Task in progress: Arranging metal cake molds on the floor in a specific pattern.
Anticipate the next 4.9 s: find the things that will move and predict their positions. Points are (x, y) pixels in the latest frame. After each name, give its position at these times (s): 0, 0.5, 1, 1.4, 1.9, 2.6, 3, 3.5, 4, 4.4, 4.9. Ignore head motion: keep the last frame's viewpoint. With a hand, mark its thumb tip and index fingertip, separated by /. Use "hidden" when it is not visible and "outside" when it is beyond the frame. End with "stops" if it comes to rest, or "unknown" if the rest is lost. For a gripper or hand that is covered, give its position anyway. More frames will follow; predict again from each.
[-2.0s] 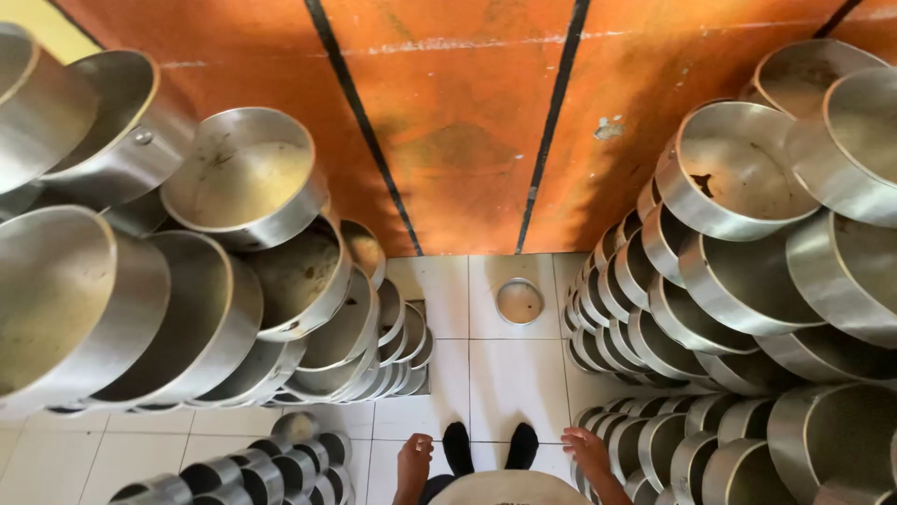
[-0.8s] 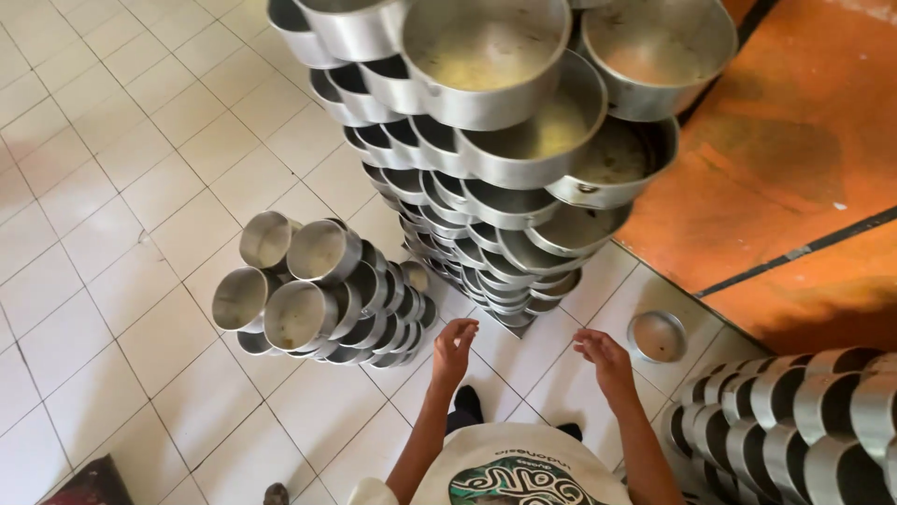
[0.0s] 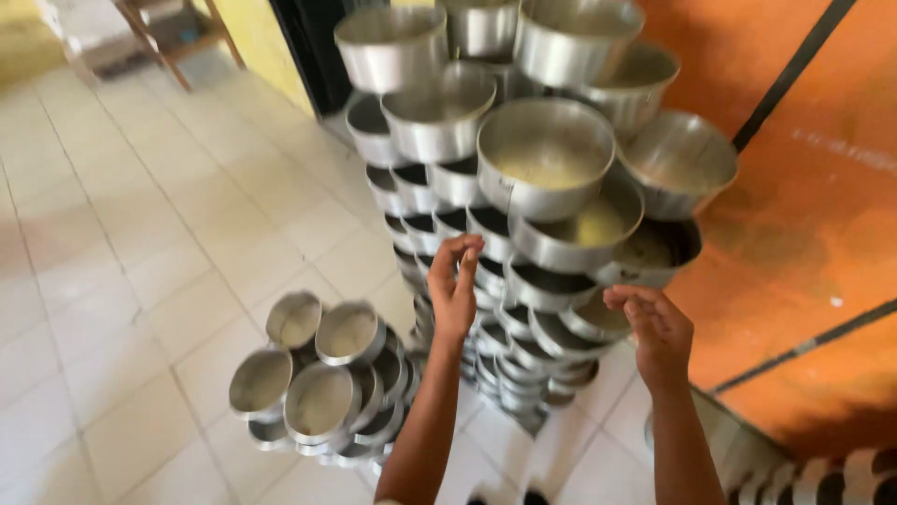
round aluminum cake mold with dark specks: (547, 157) (547, 157) (547, 157) (540, 177) (545, 181) (624, 204) (749, 259) (834, 329) outside outside outside
left hand: (471, 251)/(477, 244) (478, 205)/(479, 195) (476, 163)/(460, 142) (477, 164)/(465, 141) (480, 170)/(471, 139) (542, 196)/(540, 151) (660, 234)/(663, 185) (725, 275)/(753, 239) (809, 322)/(828, 284) (861, 346)/(875, 309) (884, 360)/outside
right hand: (631, 301)/(619, 291) (645, 214)/(652, 188) (634, 163)/(649, 138) (609, 157)/(620, 137) (602, 174)/(622, 141) (691, 225)/(734, 170) (820, 316)/(886, 262) (895, 408)/outside outside outside outside

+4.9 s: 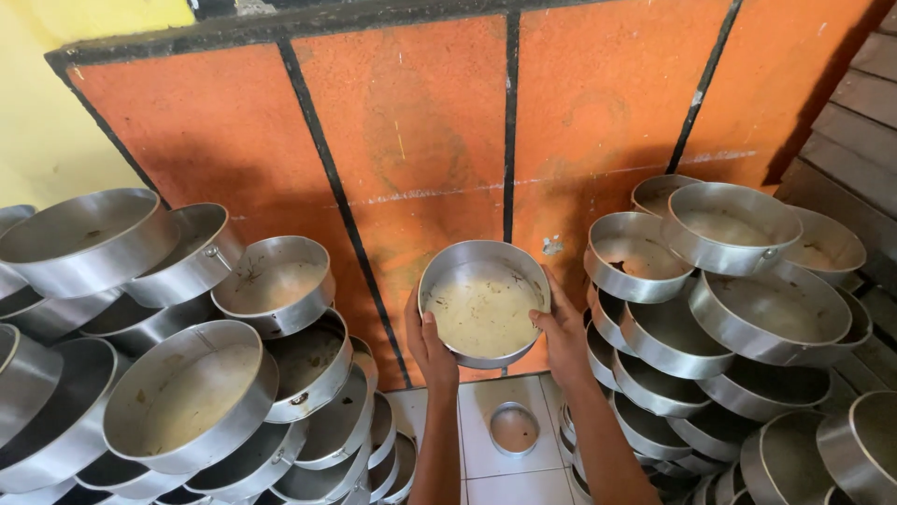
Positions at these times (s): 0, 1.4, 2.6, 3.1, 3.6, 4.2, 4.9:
round aluminum cake mold with dark specks: (484, 303) (451, 304) (476, 294) (479, 295) (478, 311) (471, 344) (468, 367)
left hand: (426, 314)/(421, 284) (396, 307)/(397, 282) (427, 296)/(425, 276) (436, 297)/(433, 279) (443, 317)/(437, 304) (451, 353)/(439, 343) (454, 375)/(442, 368)
right hand: (533, 316)/(542, 269) (495, 315)/(509, 275) (517, 307)/(529, 274) (514, 307)/(524, 280) (509, 326)/(516, 296) (499, 351)/(502, 330) (489, 371)/(491, 355)

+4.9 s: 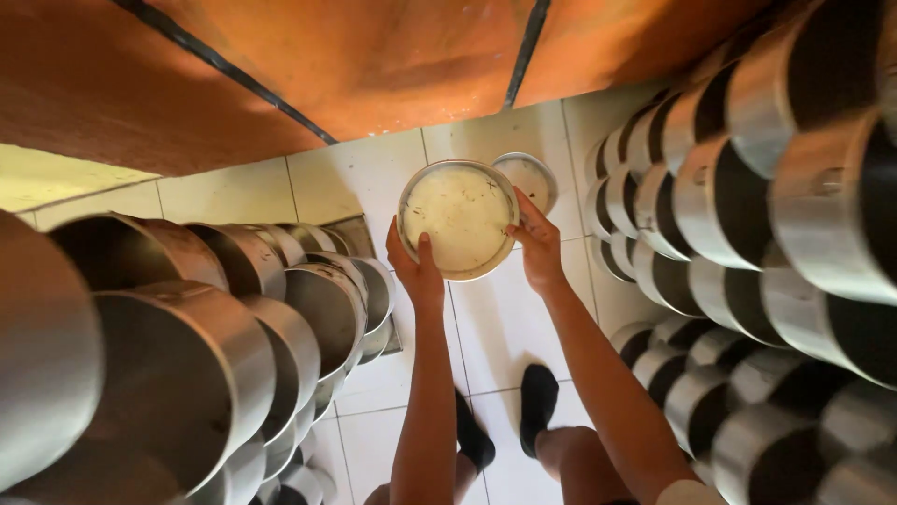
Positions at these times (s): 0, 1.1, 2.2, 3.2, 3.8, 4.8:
round aluminum cake mold with dark specks: (458, 219) (439, 216) (445, 219) (443, 224) (461, 250) (461, 250)
left hand: (425, 237)/(397, 218) (412, 231)/(393, 223) (411, 236)/(402, 226) (406, 245)/(401, 236) (428, 263)/(415, 247) (494, 357)/(461, 303)
right hand: (506, 229)/(512, 189) (475, 229)/(479, 205) (478, 237)/(479, 221) (481, 236)/(494, 224) (479, 256)/(490, 231) (611, 333)/(628, 279)

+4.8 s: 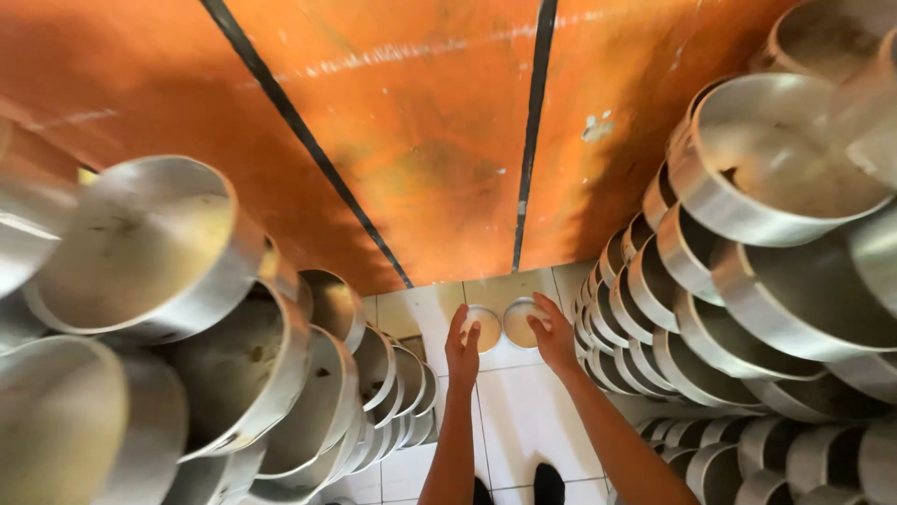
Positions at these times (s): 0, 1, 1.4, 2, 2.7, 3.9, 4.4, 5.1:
round aluminum cake mold with yellowish base: (77, 428) (77, 428) (77, 428) (77, 428) (77, 428) (77, 428) (77, 428) (56, 433)
left hand: (476, 323)/(464, 305) (456, 333)/(437, 301) (433, 315)/(415, 283) (386, 396)/(359, 336) outside outside outside outside
right hand: (529, 317)/(534, 294) (507, 322)/(508, 287) (504, 308)/(504, 275) (457, 325)/(454, 280) (291, 417)/(263, 347) outside/(14, 478) outside outside

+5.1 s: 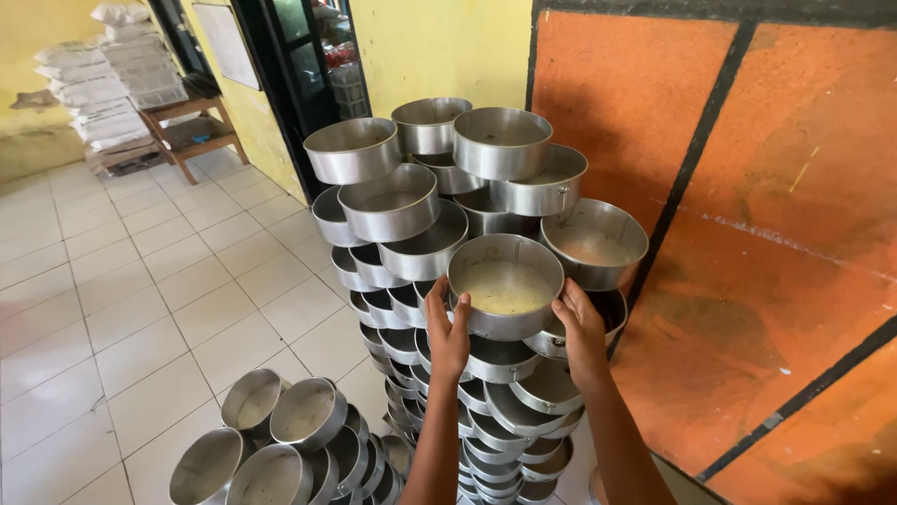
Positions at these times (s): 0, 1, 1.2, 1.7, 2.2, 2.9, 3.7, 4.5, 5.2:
round aluminum cake mold with yellowish base: (506, 285) (507, 293) (508, 294) (509, 295) (507, 304) (504, 314) (504, 328) (575, 378) (789, 497)
left hand: (463, 296)/(446, 277) (461, 290)/(437, 272) (462, 292)/(445, 272) (463, 296)/(446, 274) (463, 308)/(442, 285) (422, 322)/(431, 289) (413, 314)/(425, 288) (489, 355)/(489, 321) (713, 455)/(712, 416)
right hand: (557, 300)/(563, 276) (555, 290)/(559, 275) (550, 292)/(556, 277) (548, 293)/(555, 274) (548, 300)/(560, 276) (555, 313)/(561, 280) (541, 337)/(554, 298) (626, 405)/(646, 359) outside

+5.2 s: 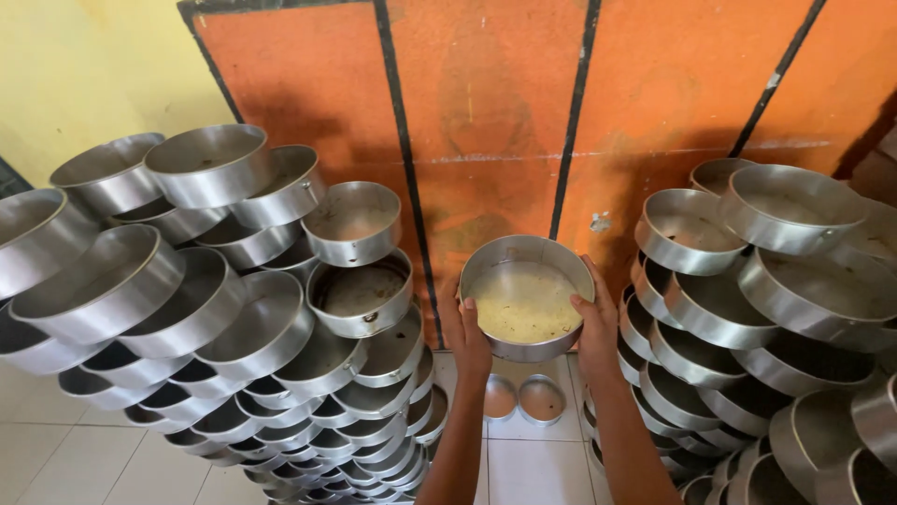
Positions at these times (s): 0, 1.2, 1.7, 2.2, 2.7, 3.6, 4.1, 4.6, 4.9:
round aluminum cake mold with yellowish base: (527, 297) (560, 290) (544, 294) (560, 288) (576, 291) (568, 300) (561, 325) (557, 353) (554, 365)
left hand: (468, 300)/(460, 277) (507, 281)/(505, 258) (488, 279)/(495, 262) (507, 275)/(509, 260) (532, 281)/(527, 262) (533, 299)/(524, 279) (532, 323)/(524, 305) (533, 352)/(525, 334) (532, 365)/(524, 349)
right hand: (575, 299)/(583, 258) (599, 297)/(620, 272) (575, 302)/(601, 279) (598, 293)/(616, 271) (615, 295)/(630, 273) (595, 308)/(614, 289) (585, 334)/(601, 318) (577, 361)/(588, 348) (572, 372)/(583, 360)

